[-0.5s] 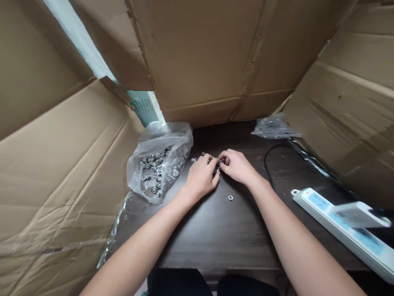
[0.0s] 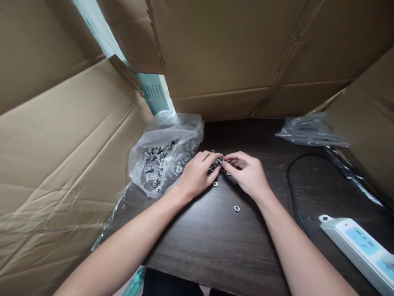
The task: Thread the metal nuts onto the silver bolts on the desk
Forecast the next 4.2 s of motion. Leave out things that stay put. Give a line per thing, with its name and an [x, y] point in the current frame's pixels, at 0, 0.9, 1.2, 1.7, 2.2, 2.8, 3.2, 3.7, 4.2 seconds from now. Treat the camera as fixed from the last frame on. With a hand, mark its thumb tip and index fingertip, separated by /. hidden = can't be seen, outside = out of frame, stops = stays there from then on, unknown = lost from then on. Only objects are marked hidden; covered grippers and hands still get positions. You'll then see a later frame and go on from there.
silver bolt: [222, 160] [219, 163] [216, 160] [218, 158] [219, 159] [211, 159] [214, 162] [210, 159] [210, 159]
left hand: [218, 166]/[222, 157] [211, 166]/[215, 165] [213, 164]/[215, 161] [215, 163]/[218, 160] [218, 164]/[218, 161] [212, 164]/[214, 154] [213, 167]/[216, 160] [210, 163]/[213, 152] [213, 163]/[214, 151]
right hand: [223, 162]/[223, 160] [217, 163]/[220, 158] [214, 161]/[216, 157] [219, 156]/[217, 153] [222, 159]/[217, 158] [231, 158]/[228, 156] [223, 159]/[222, 158] [218, 162]/[219, 162] [215, 163]/[220, 163]

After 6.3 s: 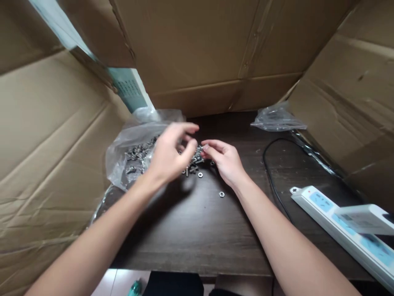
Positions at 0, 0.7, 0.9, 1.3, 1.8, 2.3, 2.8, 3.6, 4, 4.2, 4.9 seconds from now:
silver bolt: [201, 149] [196, 150] [196, 152] [195, 152] [196, 153] [195, 153] [197, 155] [194, 153] [195, 152] [196, 152] [197, 156]
left hand: [195, 143]/[196, 131] [195, 153]/[196, 150] [195, 154]/[196, 151] [194, 155]/[194, 154] [194, 155]/[194, 155] [195, 156]/[195, 155] [197, 157]/[196, 156] [194, 156]/[193, 154] [194, 155]/[193, 153] [194, 155]/[193, 153] [199, 161]/[200, 153]
right hand: [201, 146]/[202, 144] [198, 149]/[196, 147] [196, 151]/[197, 149] [191, 156]/[197, 151] [194, 156]/[195, 151] [195, 150]/[199, 155] [197, 146]/[203, 162] [208, 141]/[206, 163] [206, 147]/[200, 153] [203, 149]/[201, 157] [201, 153]/[201, 159]

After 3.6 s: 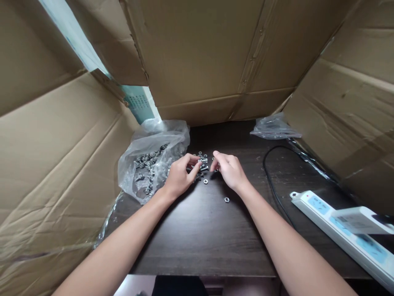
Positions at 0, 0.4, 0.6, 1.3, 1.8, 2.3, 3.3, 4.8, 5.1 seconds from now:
small metal nut: hidden [207, 156] [207, 159] [206, 162] [204, 163] [208, 165] [206, 161] stops
right hand: [213, 150]/[211, 170] [212, 156]/[206, 161] [209, 157]/[206, 164] [207, 161]/[206, 166] [204, 161]/[205, 168] [211, 165]/[209, 173] [207, 159]/[210, 170] [208, 160]/[207, 168] [207, 159]/[210, 170]

